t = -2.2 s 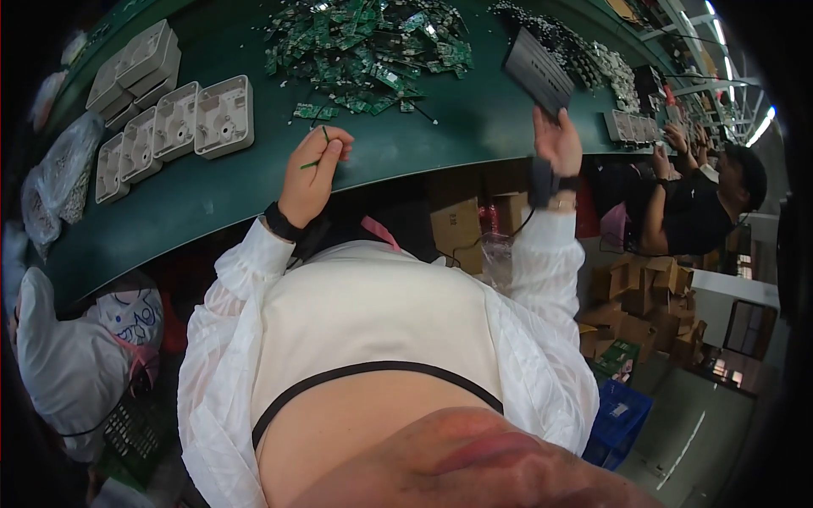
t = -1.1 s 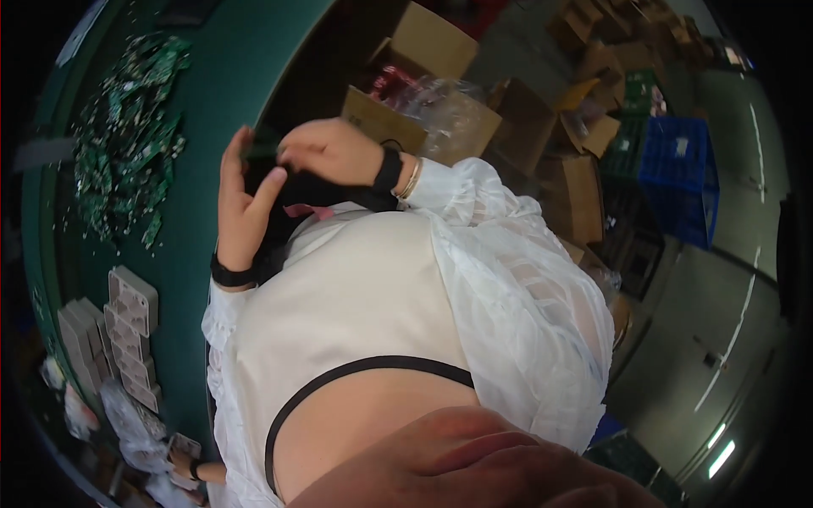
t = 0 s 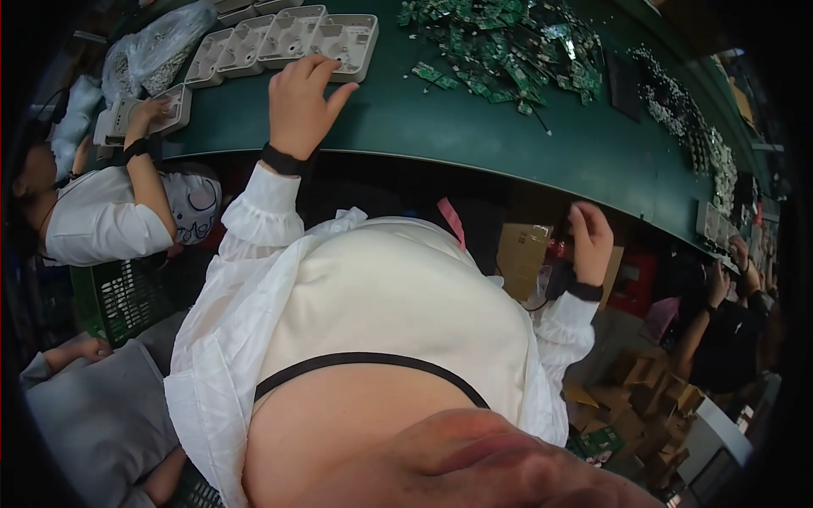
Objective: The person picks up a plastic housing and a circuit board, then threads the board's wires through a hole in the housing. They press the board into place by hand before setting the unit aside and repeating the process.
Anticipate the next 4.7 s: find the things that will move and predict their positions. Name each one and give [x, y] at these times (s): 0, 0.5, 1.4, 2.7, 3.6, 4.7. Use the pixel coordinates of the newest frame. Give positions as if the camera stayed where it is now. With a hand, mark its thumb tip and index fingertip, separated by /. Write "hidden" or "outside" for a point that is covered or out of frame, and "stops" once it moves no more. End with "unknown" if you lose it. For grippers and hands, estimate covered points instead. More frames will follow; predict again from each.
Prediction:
white plastic housing: [343, 46] [344, 47] [436, 123] [409, 127] [406, 129] [423, 120]
green circuit board with wire: hidden hidden [559, 45] [475, 123] [459, 114] [428, 173]
left hand: [352, 84]/[340, 66] [362, 80]/[351, 75] [398, 158]/[395, 152] [396, 172]/[386, 98] [396, 174]/[386, 97] [391, 166]/[374, 92]
right hand: [574, 212]/[575, 205] [560, 130]/[542, 127] [587, 80]/[580, 71] [425, 144]/[428, 134] [433, 147]/[437, 137] [441, 186]/[437, 172]

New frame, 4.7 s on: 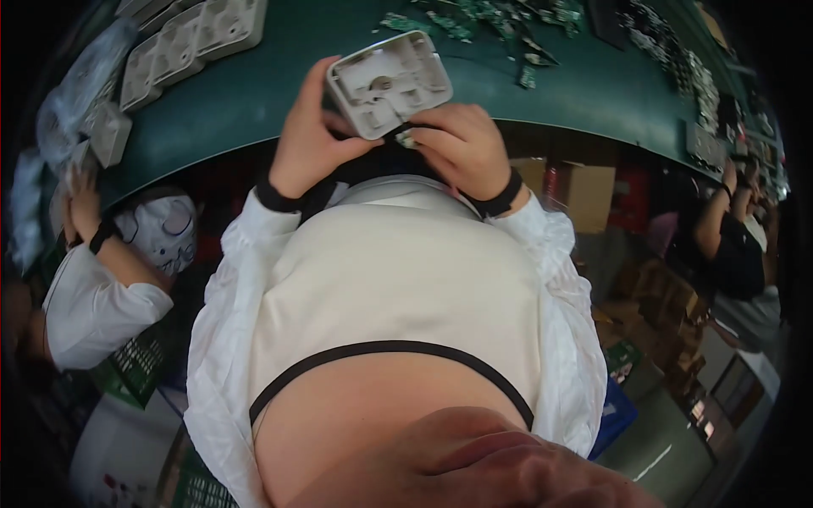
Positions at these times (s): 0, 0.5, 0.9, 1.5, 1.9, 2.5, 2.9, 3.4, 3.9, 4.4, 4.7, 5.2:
white plastic housing: [389, 84] [377, 86] [377, 87] [595, 94] [672, 116] [668, 108] [673, 116] stops
white plastic housing: [232, 23] [232, 23] [232, 23] [232, 23] [226, 20] [251, 22] [365, 83] [367, 81] [371, 89] [369, 103] stops
green circuit board with wire: [405, 137] [390, 136] [389, 138] [597, 143] hidden hidden hidden hidden hidden hidden hidden hidden
green circuit board with wire: hidden hidden hidden hidden hidden hidden hidden [549, 19] [564, 76] [470, 97] [445, 129] [390, 166]
left hand: [363, 139]/[321, 64] [368, 143]/[329, 65] [370, 146]/[329, 68] [247, 73]/[224, 34] [251, 38]/[230, 23] [257, 53]/[244, 52] [356, 129]/[351, 127] [358, 128]/[347, 80] [360, 141]/[315, 67] [375, 157]/[323, 78] stops
right hand: [423, 148]/[417, 135] [404, 135]/[402, 118] [401, 134]/[387, 121] [612, 146]/[606, 129] [673, 136]/[671, 129] [658, 111]/[661, 101] [532, 23]/[507, 26] [562, 63]/[550, 58] [478, 79]/[482, 71] [398, 112]/[394, 108] [398, 114]/[385, 111] [390, 125]/[379, 118]

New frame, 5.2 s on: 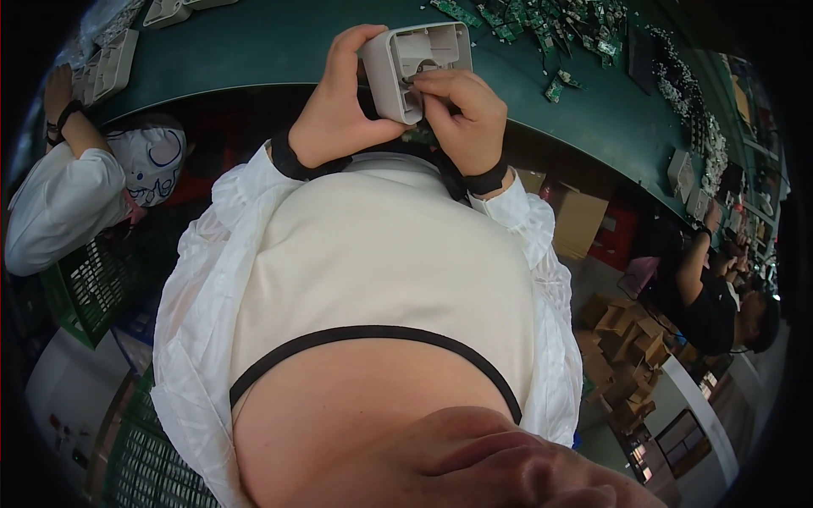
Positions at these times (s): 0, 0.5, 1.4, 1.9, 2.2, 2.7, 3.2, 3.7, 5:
white plastic housing: [417, 70] [424, 56] [427, 53] [413, 52] [404, 49] [433, 61] [668, 154] [670, 152] [666, 140]
white plastic housing: outside outside outside outside outside outside outside outside [387, 27]
green circuit board with wire: [418, 133] [421, 117] [433, 102] [417, 105] [411, 107] [427, 121] [647, 178] hidden hidden
left hand: [407, 124]/[383, 33] [403, 110]/[382, 21] [399, 107]/[381, 14] [393, 110]/[368, 11] [389, 106]/[365, 20] [363, 110]/[365, 17] outside outside [364, 76]/[349, 9]
right hand: [429, 95]/[422, 83] [432, 108]/[429, 82] [437, 111]/[428, 88] [427, 104]/[428, 80] [420, 101]/[416, 83] [449, 120]/[434, 109] [651, 176]/[651, 167] [664, 172]/[666, 166] [553, 113]/[549, 104]

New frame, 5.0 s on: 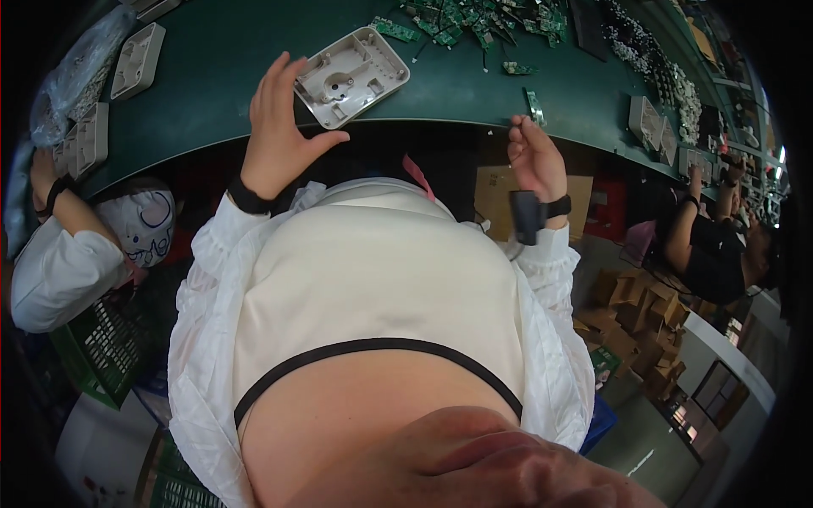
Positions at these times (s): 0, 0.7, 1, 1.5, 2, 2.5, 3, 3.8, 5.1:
white plastic housing: [352, 77] [356, 93] [357, 98] [359, 104] [359, 101] [349, 95] [343, 104] [343, 89] [636, 116]
white plastic housing: [137, 61] [137, 61] [137, 61] [137, 61] [137, 61] [137, 61] [137, 61] [137, 61] [293, 73]
green circuit board with wire: [535, 107] [439, 52] [435, 49] [386, 62] [392, 50] [392, 100] [374, 137] [369, 137] hidden
left hand: [340, 126]/[311, 64] [357, 141]/[321, 62] [360, 143]/[327, 64] [366, 145]/[333, 67] [359, 142]/[328, 63] [350, 141]/[318, 60] [351, 151]/[306, 71] [342, 145]/[313, 66] [278, 123]/[223, 54]
right hand: [527, 121]/[522, 112] [399, 94]/[395, 82] [389, 94]/[389, 82] [372, 114]/[371, 99] [415, 76]/[410, 55] [407, 111]/[386, 105] [388, 146]/[381, 137] [388, 130]/[373, 126] [637, 133]/[638, 126]

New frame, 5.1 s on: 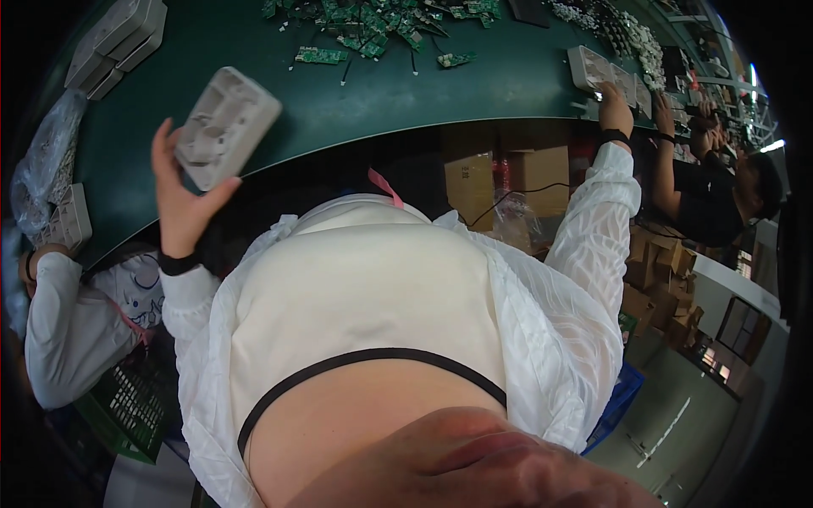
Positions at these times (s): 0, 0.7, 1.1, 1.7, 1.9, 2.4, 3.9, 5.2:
white plastic housing: [226, 127] [276, 127] [271, 127] [258, 141] [253, 147] [250, 159] [245, 165] [550, 58]
green circuit board with wire: hidden hidden hidden [366, 86] [361, 103] [352, 110] [309, 173] [546, 105]
left hand: [230, 175]/[164, 124] [287, 169]/[231, 105] [286, 166]/[225, 111] unknown
right hand: [596, 87]/[596, 80] [446, 2]/[437, 3] [423, 11]/[414, 6] [304, 131]/[299, 123] [297, 145]/[291, 133] [293, 147]/[291, 135] [330, 172]/[315, 168] [551, 105]/[549, 98]

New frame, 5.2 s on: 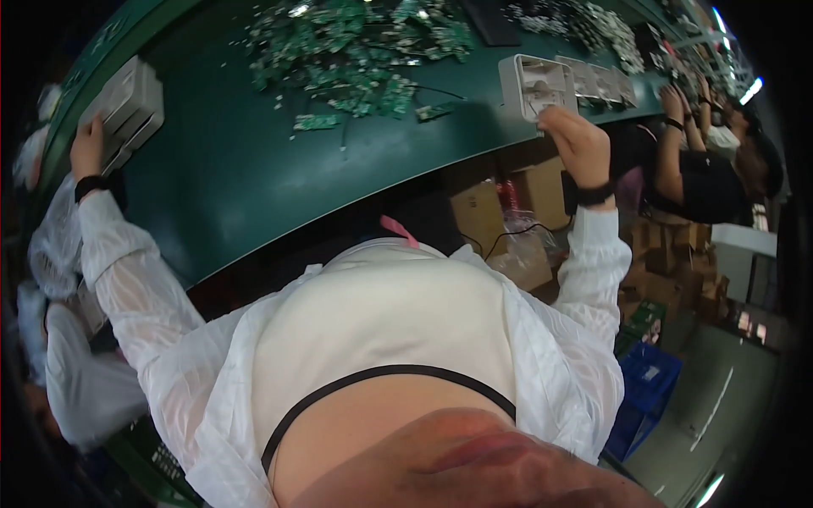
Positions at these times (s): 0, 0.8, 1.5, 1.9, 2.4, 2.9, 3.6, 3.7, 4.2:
white plastic housing: [537, 88] [552, 80] [566, 92] [566, 92] hidden hidden hidden hidden hidden
white plastic housing: [132, 93] [123, 82] [295, 201] [292, 191] stops
white plastic housing: [99, 124] [91, 121] [240, 173] [233, 168] [228, 175] stops
green circuit board with wire: hidden hidden hidden [466, 41] [342, 156] [331, 151] [320, 163] [310, 171] [311, 164]
left hand: [96, 115]/[91, 123] [92, 127]/[89, 136] [253, 205]/[248, 204] [256, 205]/[233, 188] [298, 238]/[238, 207] [298, 236]/[241, 200] [298, 240]/[240, 203] stops
right hand: [547, 127]/[544, 121] [565, 103]/[561, 97] [442, 90]/[441, 76] [440, 64]/[430, 62] [313, 181]/[309, 174] [303, 198]/[302, 187] [293, 209]/[292, 200] [292, 211]/[290, 204] [307, 199]/[308, 195]

